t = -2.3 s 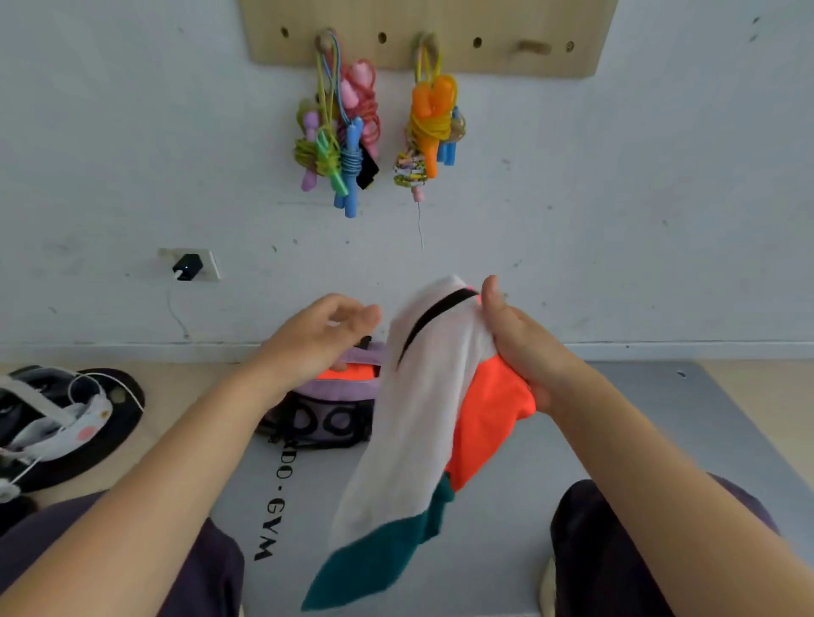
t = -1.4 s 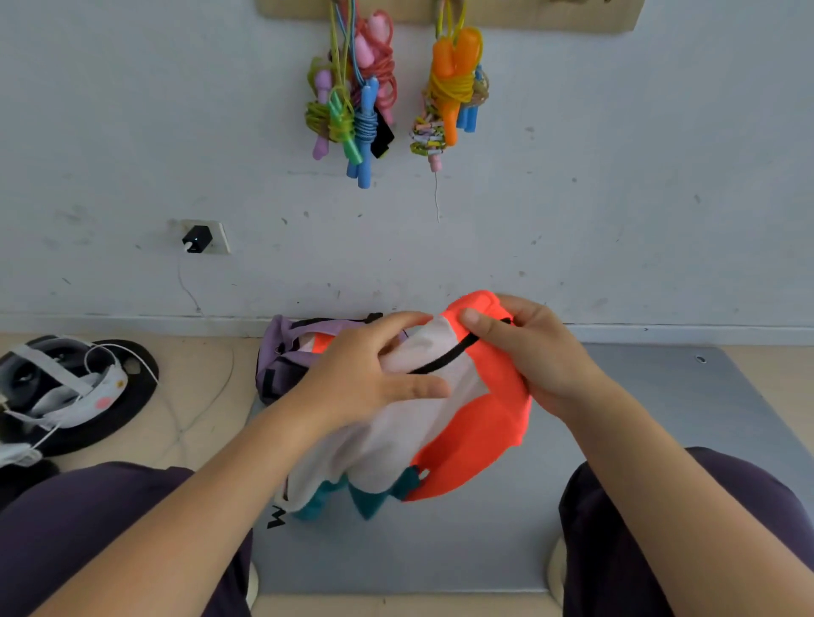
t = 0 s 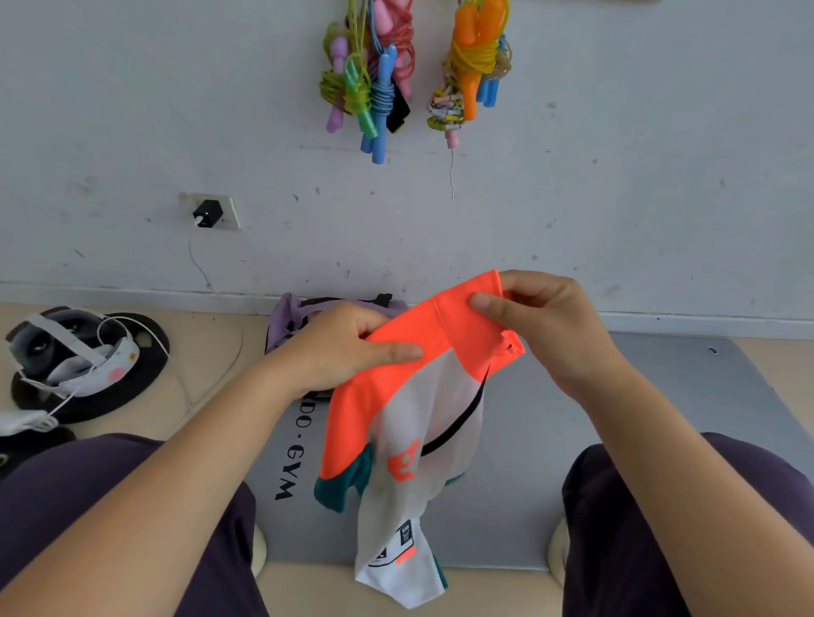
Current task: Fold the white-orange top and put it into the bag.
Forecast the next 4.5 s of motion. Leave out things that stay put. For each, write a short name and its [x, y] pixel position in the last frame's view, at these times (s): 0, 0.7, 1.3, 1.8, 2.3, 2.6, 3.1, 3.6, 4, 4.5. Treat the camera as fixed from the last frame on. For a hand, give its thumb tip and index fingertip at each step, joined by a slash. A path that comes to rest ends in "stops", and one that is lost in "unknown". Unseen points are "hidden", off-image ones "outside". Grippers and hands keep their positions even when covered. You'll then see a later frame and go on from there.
white-orange zip top: [413, 413] [407, 412] [422, 409] [383, 425] [410, 425] [406, 429] [401, 385] [413, 400] [422, 409] [438, 398]
left hand: [426, 348]/[384, 365] [394, 294]/[393, 284] [326, 266]/[341, 281] [395, 293]/[403, 318] [444, 324]/[456, 326] [441, 345]/[416, 351] [349, 291]/[354, 290] [365, 303]/[372, 301] [375, 331]/[378, 317] [359, 290]/[347, 315]
right hand: [472, 299]/[466, 293] [468, 361]/[457, 362] [500, 315]/[506, 334] [433, 359]/[423, 352] [445, 314]/[434, 319] [439, 321]/[449, 329] [493, 340]/[512, 335] [489, 332]/[497, 292] [490, 356]/[495, 341] [492, 292]/[505, 294]

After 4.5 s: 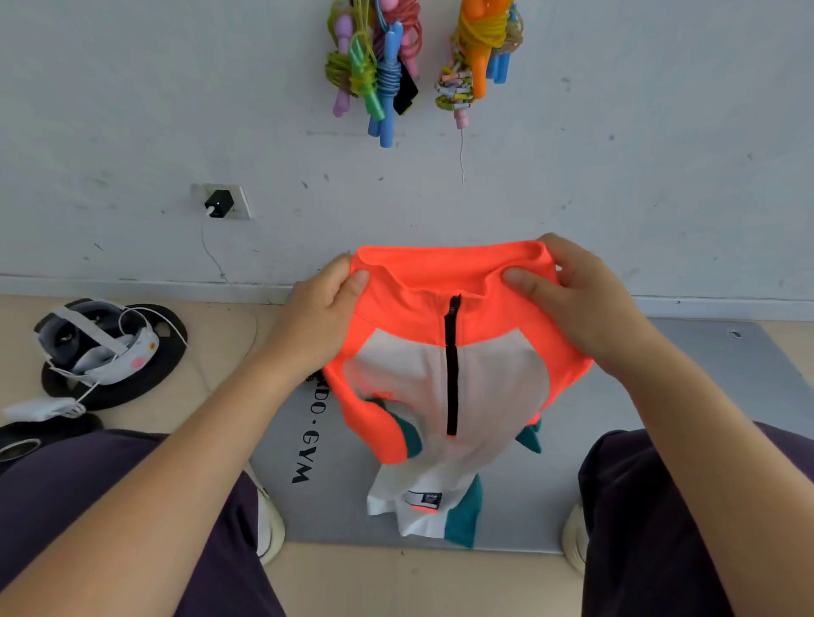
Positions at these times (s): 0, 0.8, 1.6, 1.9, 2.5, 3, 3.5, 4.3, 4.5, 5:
white-orange zip top: [448, 382] [469, 387] [436, 383] [431, 388] [432, 390] [456, 463] [427, 427] [422, 505] [416, 481] [416, 497]
left hand: [367, 274]/[355, 300] [349, 295]/[358, 301] [337, 293]/[332, 295] [303, 258]/[301, 264] [334, 265]/[314, 301] [306, 208]/[297, 207] [370, 295]/[346, 311] [350, 408]/[340, 415] [353, 405]/[339, 381] [333, 470]/[320, 483]
right hand: [502, 273]/[516, 275] [523, 306]/[525, 317] [546, 259]/[542, 272] [510, 287]/[539, 315] [500, 334]/[520, 341] [615, 161]/[561, 198] [486, 290]/[509, 304] [496, 408]/[497, 406] [494, 393]/[498, 377] [497, 463]/[510, 481]

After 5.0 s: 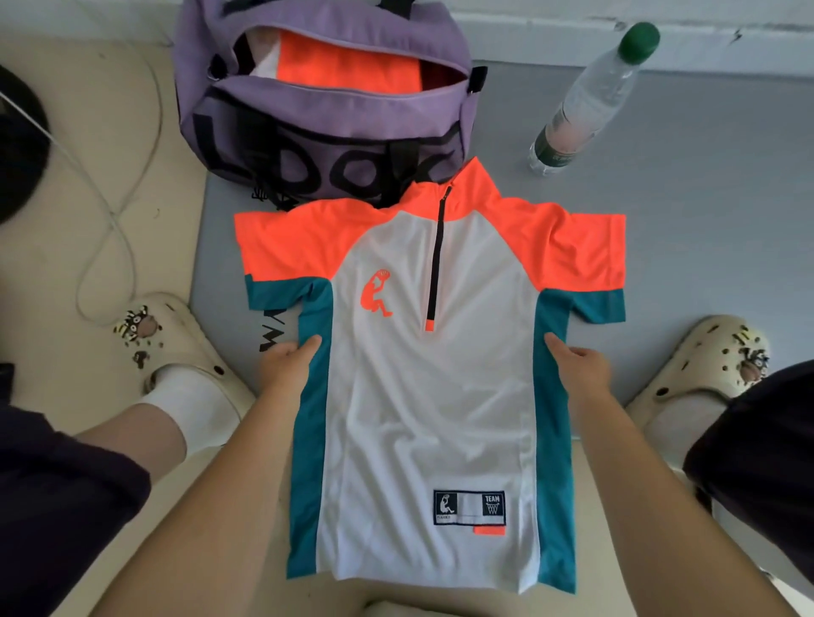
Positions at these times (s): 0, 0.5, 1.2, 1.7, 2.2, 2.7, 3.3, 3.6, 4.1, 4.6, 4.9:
white-orange zip top: [430, 379] [432, 376] [430, 344] [433, 351] [431, 363] [431, 366] [443, 307] [466, 143] [437, 332] [431, 326] [428, 322]
left hand: [315, 337]/[296, 361] [303, 325]/[305, 338] [285, 296]/[283, 298] [293, 291]/[292, 299] [350, 281]/[346, 265] [373, 300]/[350, 297] [355, 211]/[293, 228] [284, 103]/[215, 134] [377, 367]/[361, 350] [362, 336]/[338, 298] [458, 343]/[455, 297]
right hand: [548, 336]/[565, 365] [556, 337]/[555, 347] [577, 305]/[573, 299] [584, 294]/[582, 292] [548, 285]/[551, 274] [508, 302]/[518, 298] [559, 209]/[609, 237] [726, 72]/[760, 164] [509, 364]/[517, 342] [548, 332]/[569, 306] [558, 304]/[614, 289]

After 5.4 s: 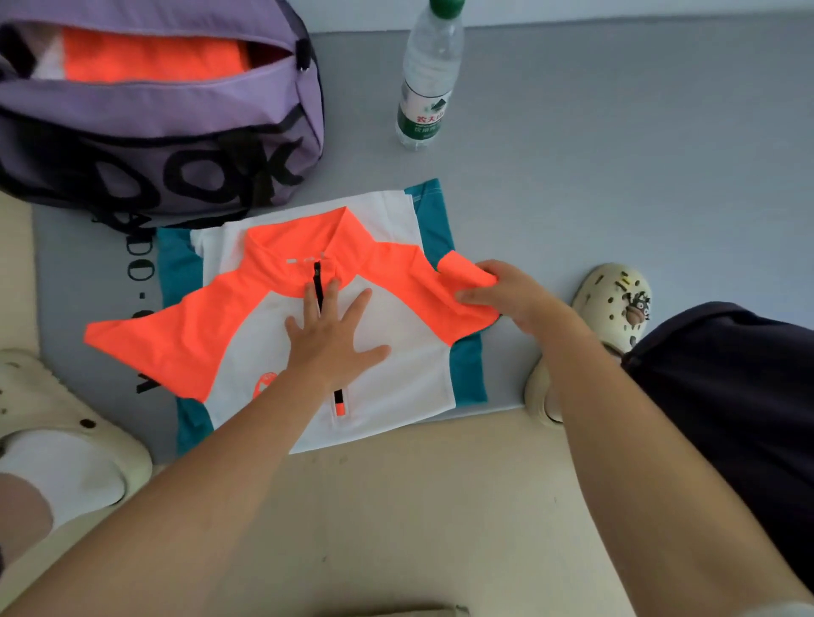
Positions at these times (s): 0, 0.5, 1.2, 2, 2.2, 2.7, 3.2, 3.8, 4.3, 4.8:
white-orange zip top: [320, 318] [324, 318] [328, 320] [294, 321] [300, 320] [316, 320] [327, 331] [323, 334] [322, 333] [322, 324]
left hand: [387, 346]/[364, 288] [390, 345]/[367, 288] [245, 316]/[229, 287] [130, 322]/[115, 336] [147, 342]/[121, 356] [103, 353]/[90, 340] [297, 363]/[264, 298] [236, 267]/[216, 253] [238, 271]/[227, 274] [307, 338]/[275, 302]
right hand: [457, 299]/[460, 282] [540, 264]/[553, 260] [403, 286]/[408, 257] [267, 356]/[258, 291] [266, 355]/[257, 291] [273, 343]/[257, 283] [319, 337]/[343, 259] [368, 227]/[388, 210] [363, 240]/[372, 238] [338, 336]/[347, 294]

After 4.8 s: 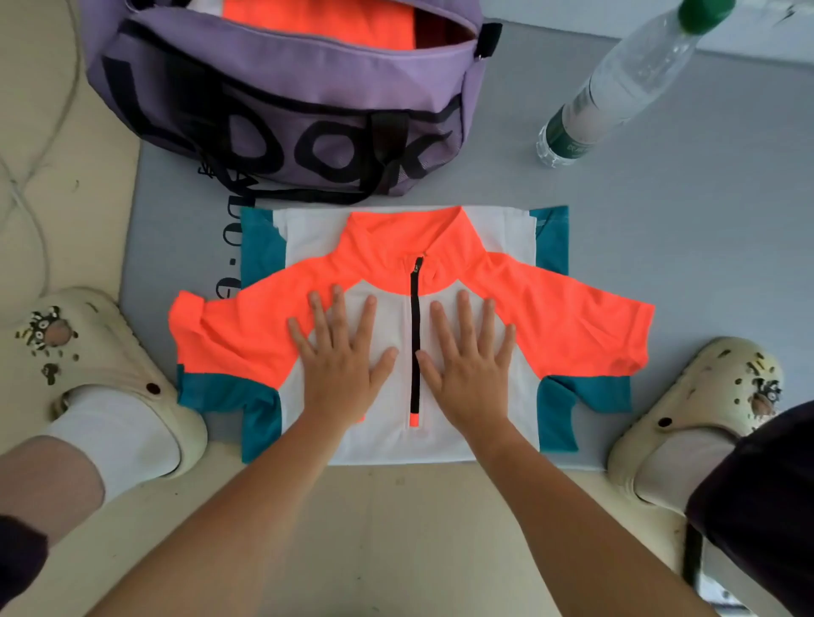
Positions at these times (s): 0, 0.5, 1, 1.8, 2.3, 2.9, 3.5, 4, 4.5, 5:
white-orange zip top: [410, 333] [398, 320] [412, 323] [400, 316] [399, 316] [398, 316] [402, 318] [414, 315] [408, 317] [401, 320]
left hand: [389, 344]/[363, 298] [459, 369]/[456, 318] [551, 380]/[513, 348] [444, 353]/[427, 373] [436, 336]/[409, 361] [418, 299]/[395, 310] [430, 371]/[417, 383] [275, 298]/[250, 262] [203, 336]/[172, 341] [318, 307]/[323, 309]
right hand: [424, 351]/[442, 308] [590, 301]/[624, 280] [571, 322]/[586, 321] [513, 265]/[495, 251] [515, 262]/[513, 252] [533, 283]/[544, 279] [536, 384]/[561, 391] [424, 339]/[431, 291] [351, 353]/[359, 293] [364, 304]/[370, 343]

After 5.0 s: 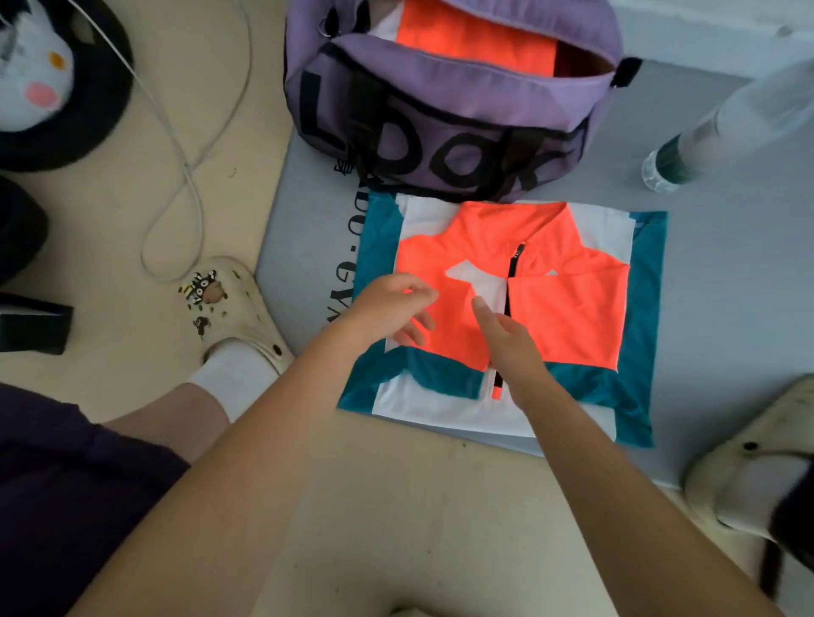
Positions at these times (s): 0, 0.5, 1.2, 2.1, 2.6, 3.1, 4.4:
left hand: [438, 293]/[436, 297] [403, 313]/[382, 313] [399, 294]/[382, 306] [368, 362]/[364, 393] [376, 368]/[379, 374] [469, 371]/[463, 349] [602, 382]/[608, 388]
right hand: [475, 296]/[468, 334] [464, 315]/[490, 308] [482, 302]/[492, 313] [476, 373]/[484, 392] [482, 374]/[483, 383] [569, 358]/[583, 361] [635, 269]/[641, 290]

